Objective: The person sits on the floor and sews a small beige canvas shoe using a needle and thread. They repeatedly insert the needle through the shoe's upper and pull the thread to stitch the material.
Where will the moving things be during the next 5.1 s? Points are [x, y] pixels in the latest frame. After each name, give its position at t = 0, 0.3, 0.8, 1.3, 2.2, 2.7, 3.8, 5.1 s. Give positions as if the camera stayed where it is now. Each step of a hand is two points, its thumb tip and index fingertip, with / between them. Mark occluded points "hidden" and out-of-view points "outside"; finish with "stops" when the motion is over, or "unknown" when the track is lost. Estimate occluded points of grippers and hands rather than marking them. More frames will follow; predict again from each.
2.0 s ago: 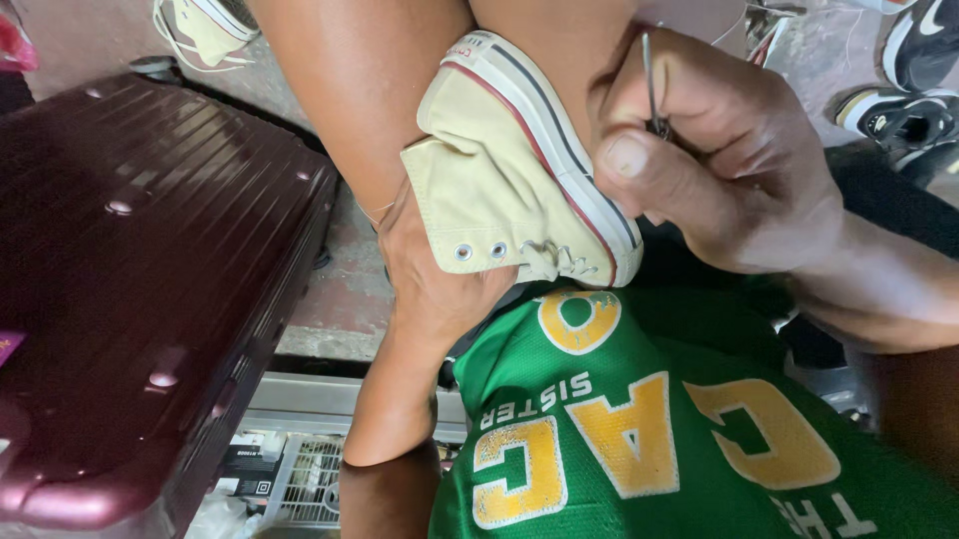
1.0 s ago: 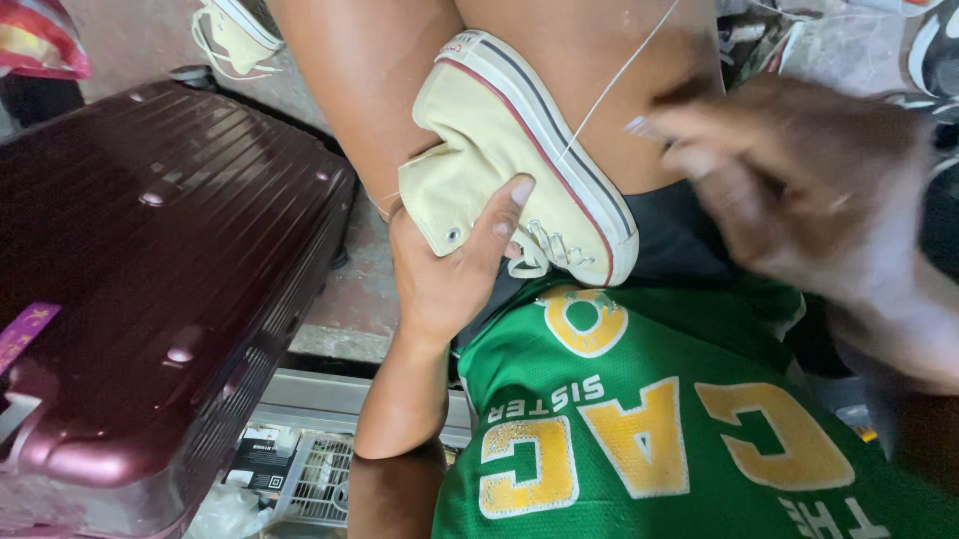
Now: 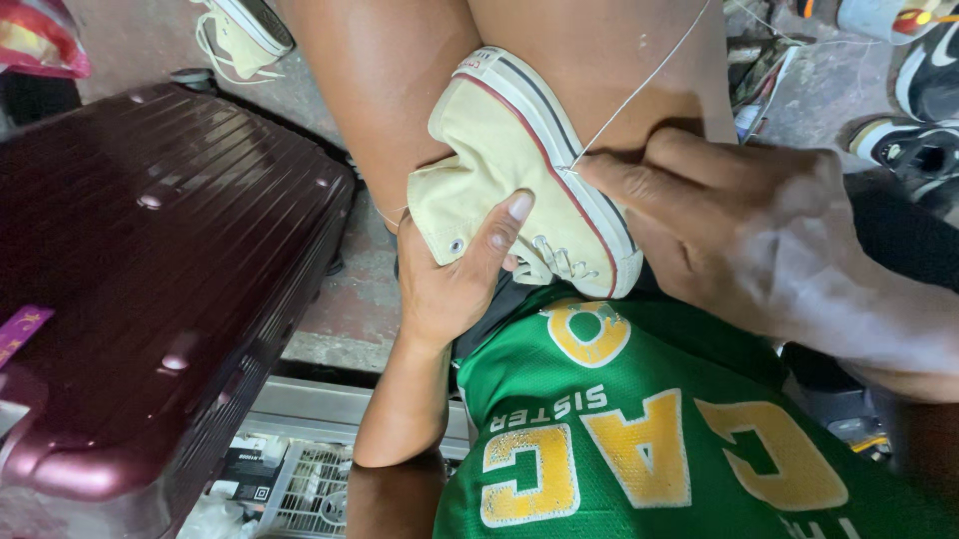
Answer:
beige canvas high-top shoe: [524, 171] [547, 162] [530, 163] [564, 154] [545, 130] [544, 142] [524, 147] [472, 140]
sewing awl with yellowish handle: [577, 171] [600, 160] [640, 141] [681, 121] [672, 93] [588, 112] hidden [670, 171]
white thread: [641, 87] [641, 87] [641, 87] [390, 119] [382, 172] [404, 166] [608, 39] [577, 193]
left hand: [520, 203]/[521, 197] [540, 198]/[540, 194] [529, 186]/[528, 173] [324, 235]/[289, 212] [449, 178]/[468, 162] [522, 166]/[523, 137] [496, 185]/[498, 148] [568, 207]/[541, 88]
right hand: [633, 202]/[595, 163] [678, 214]/[637, 146] [605, 174]/[596, 164] [645, 133]/[642, 110] [634, 102]/[627, 83] [597, 127]/[583, 106] [601, 112]/[631, 66] [596, 207]/[608, 186]

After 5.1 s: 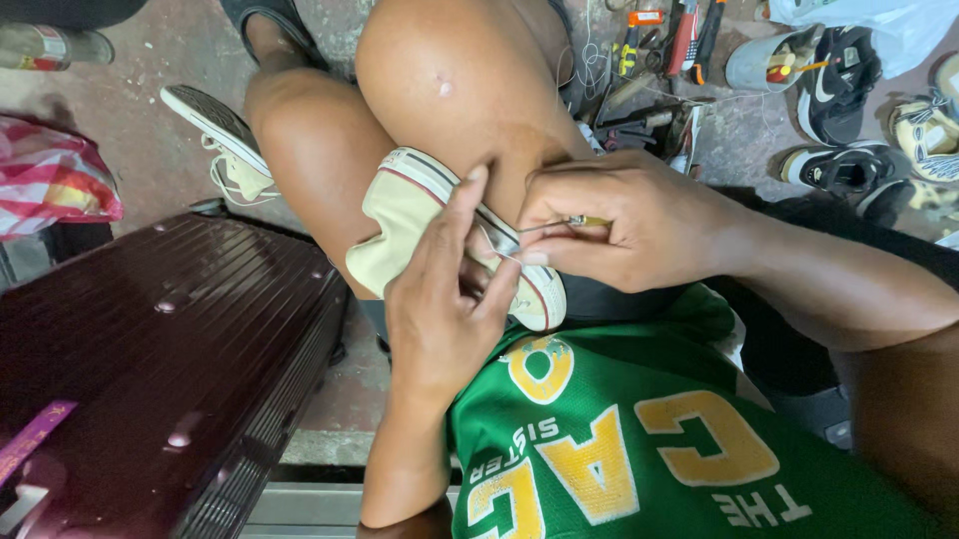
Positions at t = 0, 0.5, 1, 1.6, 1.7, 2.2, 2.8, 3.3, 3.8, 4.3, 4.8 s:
beige canvas high-top shoe: [427, 222] [470, 224] [472, 228] [460, 240] [460, 240] [457, 239] [454, 239] [459, 238] [461, 240] [443, 250] [463, 242]
sewing awl with yellowish handle: [577, 222] hidden hidden [583, 196] [583, 195] [538, 218] [527, 220] [544, 218] [546, 196] [501, 238] [562, 203]
white thread: [509, 249] [531, 167] [535, 162] [520, 210] [525, 203] [535, 196] [359, 254] [347, 258] [502, 220] [517, 163] [336, 260]
left hand: [514, 264]/[469, 175] [544, 263]/[432, 164] [539, 257]/[420, 152] [368, 297]/[326, 262] [399, 287]/[354, 242] [418, 289]/[398, 332] [443, 286]/[401, 259] [420, 281]/[410, 288] [438, 286]/[416, 253] [439, 298]/[427, 290] [417, 287]/[414, 287]

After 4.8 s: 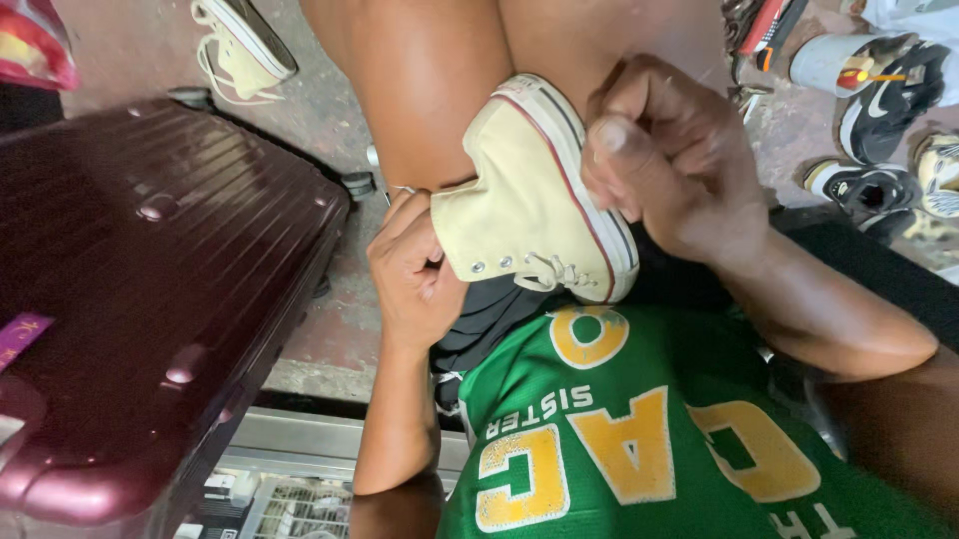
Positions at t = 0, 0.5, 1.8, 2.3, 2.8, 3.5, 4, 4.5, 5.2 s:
sewing awl with yellowish handle: [673, 168] [753, 139] hidden [593, 167] [669, 150] [681, 150] [670, 143] [591, 170] hidden
white thread: [402, 189] [636, 114] [658, 104] [417, 205] [403, 211] [390, 218] [603, 142] [561, 159] [635, 89]
left hand: [472, 233]/[467, 232] [543, 230]/[538, 231] [541, 207]/[544, 187] [501, 234]/[508, 224] [443, 247]/[412, 190] [279, 235]/[247, 235] [451, 261]/[445, 253] [500, 225]/[494, 207] [518, 231]/[497, 197]
right hand: [608, 127]/[617, 156] [768, 102]/[734, 105] [643, 210]/[633, 181] [615, 173]/[637, 162] [649, 160]/[646, 145] [631, 169]/[639, 152] [625, 168]/[628, 153] [606, 194]/[622, 169] [607, 200]/[607, 174]

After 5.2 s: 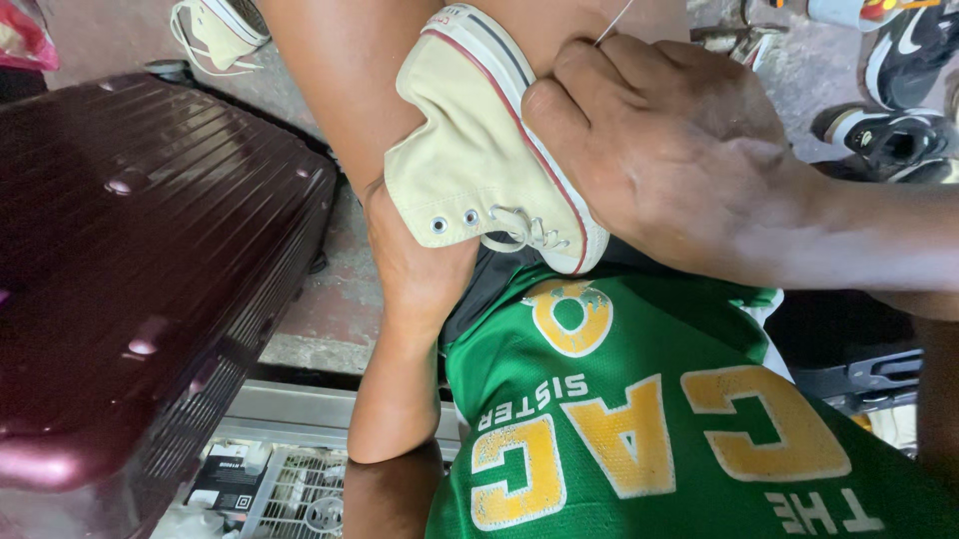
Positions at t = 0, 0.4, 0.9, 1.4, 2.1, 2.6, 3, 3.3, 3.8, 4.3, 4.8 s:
beige canvas high-top shoe: [491, 144] [498, 140] [493, 143] [487, 94] [455, 111] [523, 135] [513, 134] [524, 145] [494, 140] stops
sewing awl with yellowish handle: hidden hidden hidden hidden hidden hidden hidden hidden [609, 130] [585, 119] [597, 112]
white thread: [614, 21] [598, 47] [594, 69] [581, 57] [538, 195] [621, 125] [615, 83] [552, 159] [569, 95] [366, 198] [344, 128]
left hand: [487, 190]/[463, 154] [490, 186]/[479, 156] [387, 206]/[354, 181] [536, 149]/[533, 130] [599, 180]/[516, 51] [615, 194]/[511, 36] [603, 179]/[480, 21] [533, 197]/[474, 93] [455, 204]/[406, 173] [295, 223]/[301, 275] [428, 194]/[384, 155]
right hand: [570, 145]/[567, 114] [569, 135]/[630, 89] [672, 101]/[751, 100] [593, 201]/[603, 126] [570, 155]/[581, 122] [745, 79]/[757, 25] [770, 68]/[759, 6] [606, 137]/[583, 55] [532, 180]/[541, 55] [524, 152]/[533, 66] [552, 174]/[561, 0]

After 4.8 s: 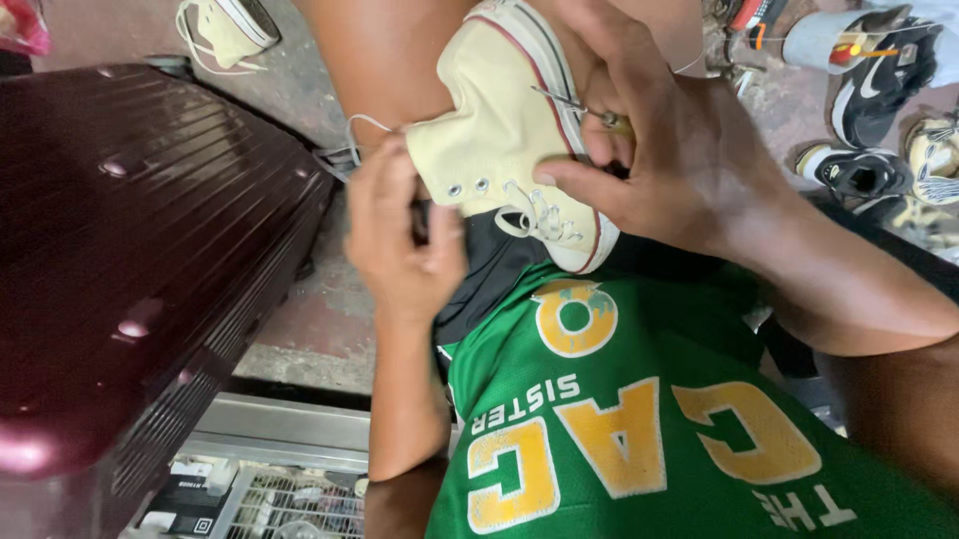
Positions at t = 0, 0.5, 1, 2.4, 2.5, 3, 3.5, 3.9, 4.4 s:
sewing awl with yellowish handle: [611, 120] [599, 112] [714, 70] [751, 54] [799, 31] [672, 144] [653, 146] [648, 138] [567, 97]
white thread: [363, 123] [374, 157] [603, 101] [629, 61] [656, 40] stops
left hand: [441, 192]/[404, 150] [452, 191]/[448, 175] [455, 193]/[438, 172] [434, 237]/[441, 186] [478, 216]/[468, 175] [512, 154]/[505, 132] [510, 165]/[508, 142] [508, 165]/[510, 145] [515, 159]/[520, 141]
right hand: [563, 178]/[587, 14] [569, 185]/[591, 71] [647, 107]/[666, 91] outside/[750, 18] outside/[786, 3] [626, 128]/[598, 93] [601, 137]/[568, 107] [606, 128]/[572, 95] [636, 145]/[596, 94]

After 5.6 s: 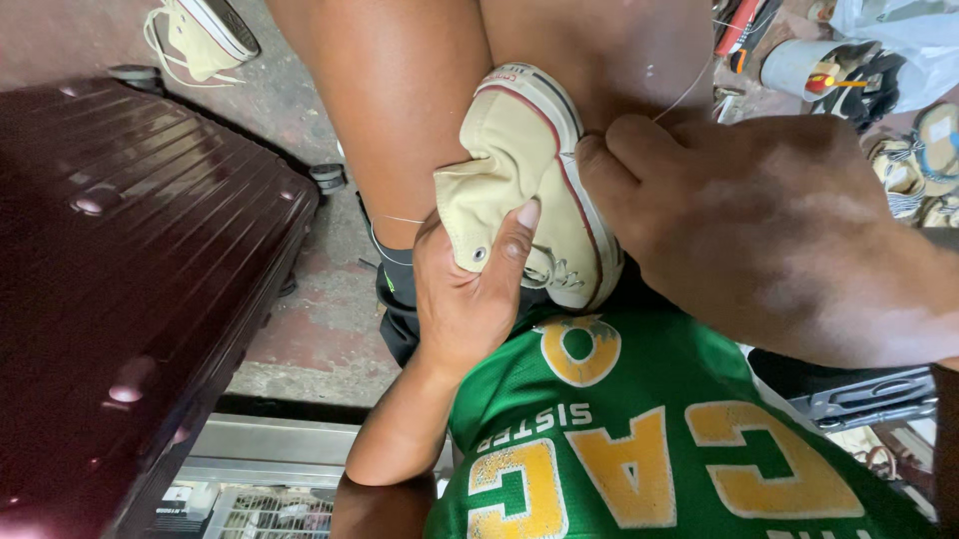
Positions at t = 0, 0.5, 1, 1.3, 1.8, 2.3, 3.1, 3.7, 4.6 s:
beige canvas high-top shoe: [532, 183] [528, 187] [552, 184] [551, 183] [534, 190] [531, 192] [516, 192] [526, 187] [601, 215]
sewing awl with yellowish handle: hidden hidden [676, 136] [683, 141] [658, 151] [586, 160] hidden hidden hidden
white thread: [683, 93] [683, 93] [390, 258] [440, 251] [401, 237] [396, 245] [693, 72] [607, 105] [617, 180]
left hand: [529, 210]/[533, 203] [514, 232]/[514, 217] [341, 282]/[289, 247] [462, 229]/[442, 220] [478, 221]/[494, 200] [499, 217]/[505, 220] [512, 224]/[505, 203] [480, 236]/[487, 205] [578, 185]/[578, 155]
right hand: [655, 209]/[639, 173] [617, 175]/[614, 140] [653, 137]/[642, 125] [654, 152]/[651, 126] [626, 179]/[620, 150] [607, 172]/[601, 149] [604, 192]/[600, 162] [680, 99]/[745, 58] [614, 217]/[632, 147]

